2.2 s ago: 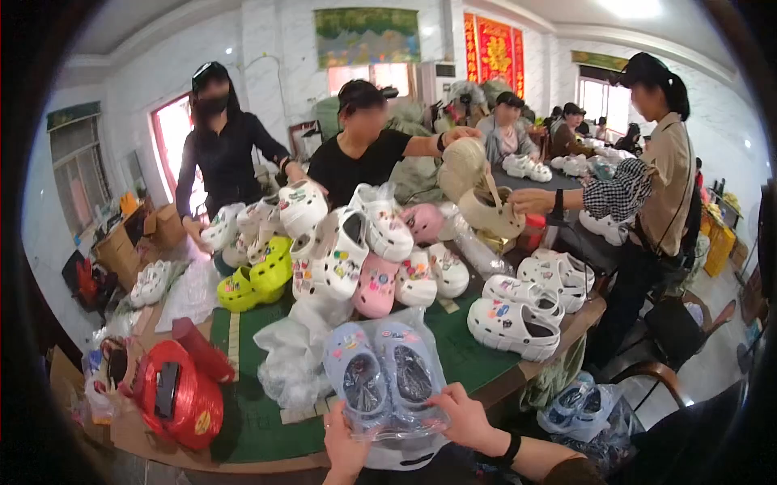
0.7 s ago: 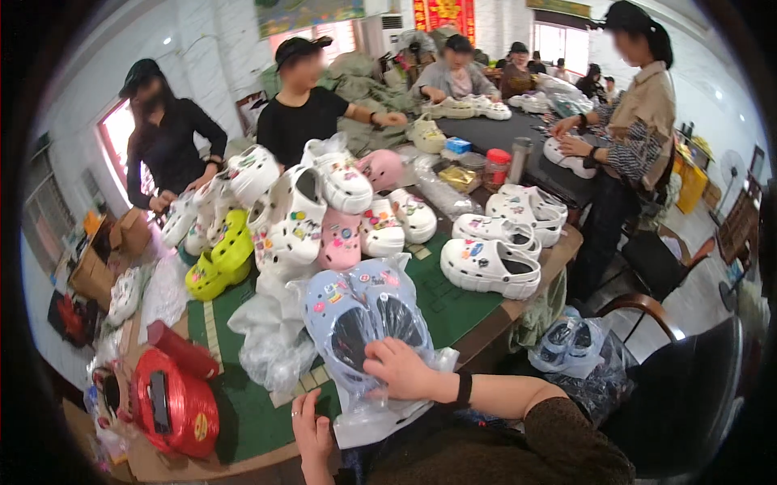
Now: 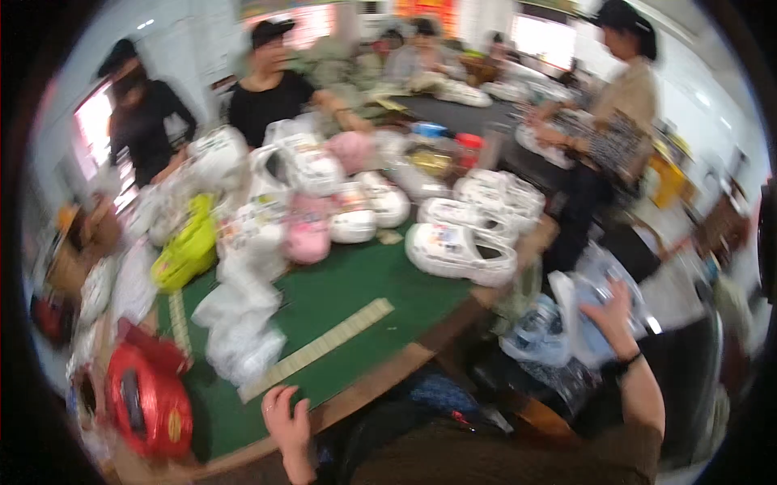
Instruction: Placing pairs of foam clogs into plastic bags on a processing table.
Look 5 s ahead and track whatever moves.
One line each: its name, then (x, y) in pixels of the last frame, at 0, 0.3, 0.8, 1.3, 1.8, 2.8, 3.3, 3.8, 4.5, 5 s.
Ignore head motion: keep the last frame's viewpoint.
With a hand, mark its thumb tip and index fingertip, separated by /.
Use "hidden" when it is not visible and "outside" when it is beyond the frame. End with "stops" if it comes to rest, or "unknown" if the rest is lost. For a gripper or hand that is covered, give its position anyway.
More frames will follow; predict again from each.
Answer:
pair of light blue clogs in a plastic bag: (601, 309) (591, 349) hidden hidden hidden hidden hidden hidden hidden hidden
crumpled clear plastic bag: (239, 327) (239, 327) (230, 308) (232, 285) (188, 264) (108, 270) (166, 303) stops
pair of white clogs with green and pink charms: hidden (146, 209) (146, 209) (146, 209) (146, 209) (146, 209) (233, 263) (232, 265) (209, 286) (221, 304)
left hand: (304, 403)/(293, 392) (318, 393)/(301, 380) (277, 342)/(247, 294) (237, 298)/(230, 304) (164, 281)/(163, 282) (128, 246)/(105, 253) (199, 272)/(186, 281) (283, 303)/(247, 295) (220, 340)/(192, 323) (226, 342)/(206, 320)
right hand: (580, 308)/(607, 280) (597, 349)/(608, 330) (567, 329)/(575, 310) (459, 334)/(457, 319) (413, 335)/(413, 330) (365, 354)/(365, 347) (270, 295)/(252, 248) (248, 254)/(237, 213) (234, 266)/(245, 244) (237, 289)/(227, 258)

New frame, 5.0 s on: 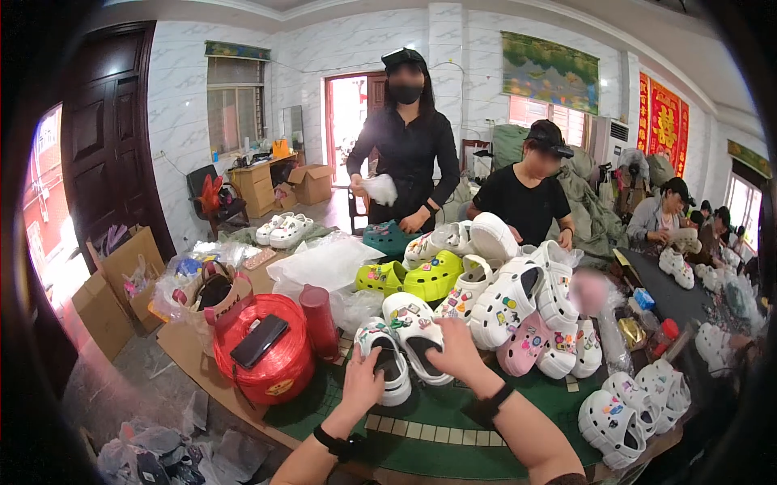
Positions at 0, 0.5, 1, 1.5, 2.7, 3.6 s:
pair of white clogs with green and pink charms: (402, 347) (400, 350) (405, 353) (418, 381) stops
pair of white clogs with heart and smiley charms: (618, 421) (618, 421) (618, 421) (618, 421) (517, 422) (500, 423)
left hand: (381, 375)/(379, 348) (389, 376)/(387, 356) (383, 375)/(387, 342) (443, 440)/(445, 410) (496, 469)/(484, 427) (508, 474)/(517, 433)
right hand: (430, 349)/(438, 321) (405, 362)/(414, 349) (430, 416)/(442, 384) (577, 455)/(593, 436) (530, 435)/(545, 423) (529, 428)/(533, 423)

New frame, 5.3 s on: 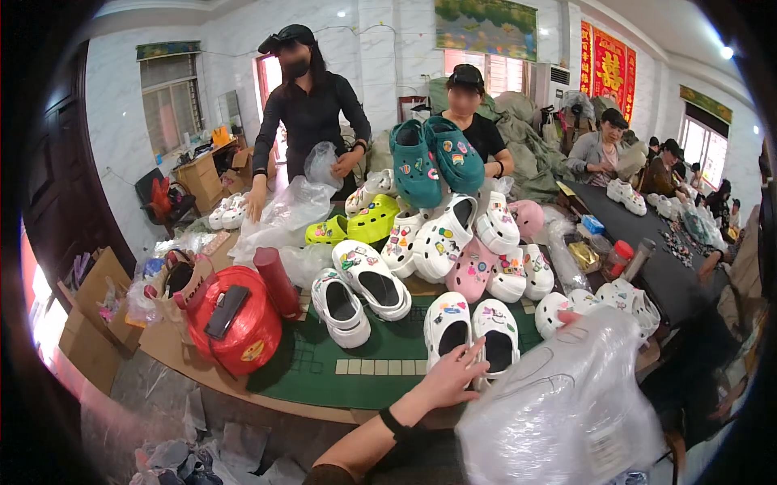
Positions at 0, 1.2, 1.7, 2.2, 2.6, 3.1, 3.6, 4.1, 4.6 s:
pair of white clogs with heart and smiley charms: (471, 337) (475, 344) (475, 344) (475, 344) (475, 344) (475, 344) (475, 344) (518, 383) (596, 388)
flat clear plastic bag: (565, 406) (427, 347) (443, 328) (428, 304) (401, 286) (415, 339) (388, 316) (451, 279) (459, 334)
left hand: (471, 386)/(490, 361) (362, 375)/(351, 345) (379, 388)/(369, 363) (406, 306)/(368, 250) (359, 370)/(301, 344) (416, 410)/(429, 385) (368, 380)/(381, 378) (443, 352)/(457, 327) (445, 405)/(452, 381)
right hand: (576, 367)/(585, 348) (507, 314)/(505, 313) (525, 312)/(521, 313) (476, 374)/(465, 380) (466, 376)/(451, 371) (458, 374)/(448, 345) (492, 337)/(505, 345) (531, 365)/(535, 365) (612, 406)/(607, 392)

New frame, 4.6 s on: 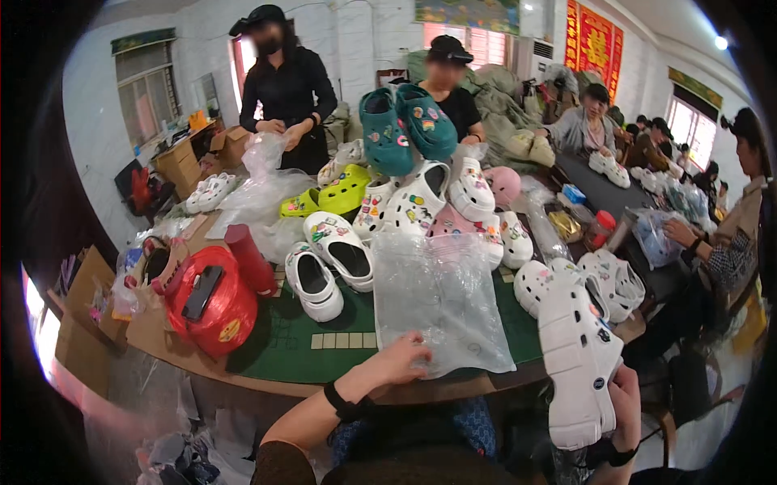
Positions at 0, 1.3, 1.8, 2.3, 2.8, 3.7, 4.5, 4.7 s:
pair of white clogs with heart and smiley charms: (580, 361) (465, 388) (469, 381) (431, 375) (427, 375) (437, 379) (435, 392) (435, 397)
flat clear plastic bag: (437, 303) (432, 288) (426, 287) (423, 280) (413, 280) (432, 302) (433, 330) (439, 336)
left hand: (425, 377)/(432, 353) (411, 358)/(409, 338) (414, 369)/(425, 362) (375, 353)/(372, 340) (364, 364)/(363, 356) (382, 379)/(375, 373) (374, 393)/(371, 377) (374, 409)/(368, 394)
right hand: (597, 381)/(592, 365) (493, 393)/(510, 393) (482, 392)/(498, 393) (424, 397)/(445, 393) (482, 375)/(482, 350) (495, 388)/(499, 378) (500, 398)/(503, 397) (497, 413)/(503, 415)

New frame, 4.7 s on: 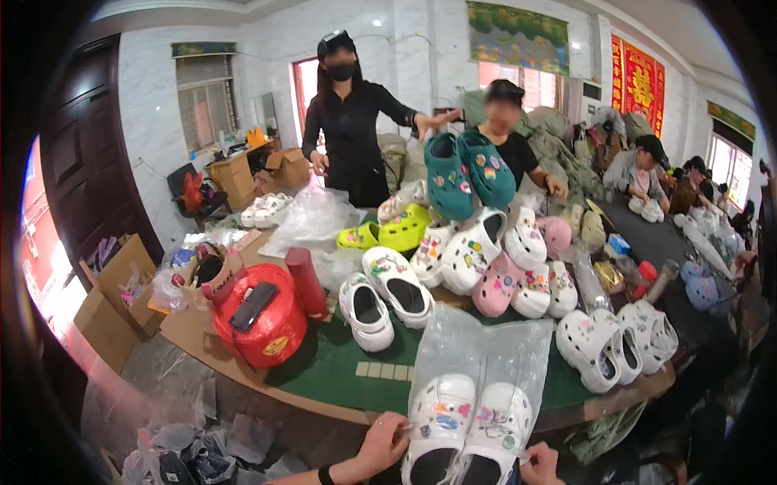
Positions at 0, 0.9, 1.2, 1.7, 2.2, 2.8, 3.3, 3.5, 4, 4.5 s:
pair of white clogs with heart and smiley charms: (467, 433) (486, 434) (470, 428) (472, 411) (488, 397) (481, 415) (480, 426) (483, 428) (515, 381) (529, 368)
flat clear plastic bag: (481, 376) (515, 378) (497, 378) (481, 376) (488, 359) (485, 379) (492, 393) (492, 408) (519, 374) (529, 373)
left hand: (406, 437)/(404, 423) (414, 442)/(416, 439) (418, 432)/(413, 419) (439, 388)/(434, 381) (430, 385)/(430, 383) (410, 418)/(409, 411) (400, 450)/(403, 445) (395, 469)/(393, 463) (442, 422)/(429, 400) (438, 432)/(444, 403)
right hand: (524, 453)/(529, 456) (520, 466)/(527, 466) outside/(519, 442) (526, 458)/(543, 403) (553, 426)/(533, 410) (522, 447)/(529, 434) (516, 458)/(518, 452) (513, 481)/(516, 474) (517, 428)/(536, 416) (540, 428)/(548, 418)

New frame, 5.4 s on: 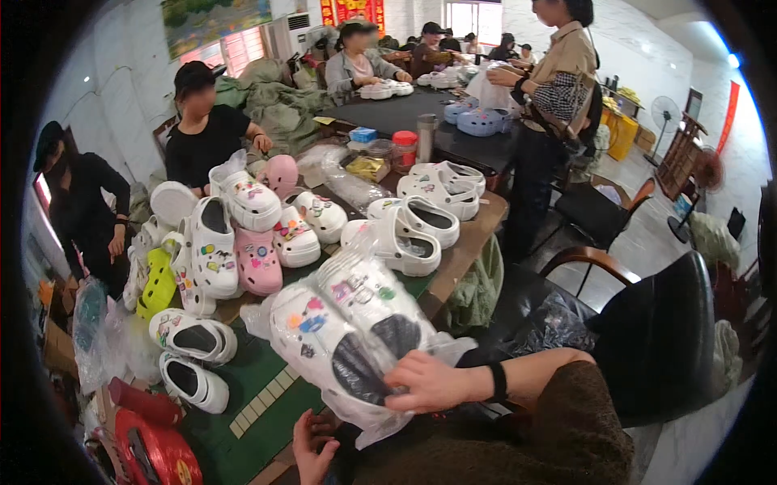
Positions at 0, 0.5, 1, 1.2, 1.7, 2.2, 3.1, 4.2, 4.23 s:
crumpled clear plastic bag: (136, 343) (136, 343) (136, 343) (136, 343) (136, 343) (147, 358) (195, 368) (232, 395) (224, 394)
pair of white clogs with green and pink charms: (193, 355) (193, 355) (193, 355) (193, 355) (193, 355) (228, 358) (249, 390) stops
pair of white clogs with heart and smiley charms: (352, 330) (517, 289) (508, 310) (497, 353) stops
flat clear plastic bag: (358, 342) (515, 294) (508, 313) (497, 362) stops
left hand: (336, 437)/(310, 412) (337, 430)/(328, 415) (337, 429)/(329, 416) (345, 426)/(338, 412) (246, 412)/(239, 402) (159, 335)/(128, 336) (143, 429)/(138, 409) (191, 444)/(186, 431) (189, 447)/(185, 434)
right hand: (408, 410)/(393, 403) (521, 295)/(535, 277) (511, 332)/(515, 308) (492, 321)/(496, 300) (241, 405)/(210, 374) (283, 401)/(268, 372) (270, 319)/(259, 304) (260, 294)/(247, 253) (256, 283)/(248, 245)

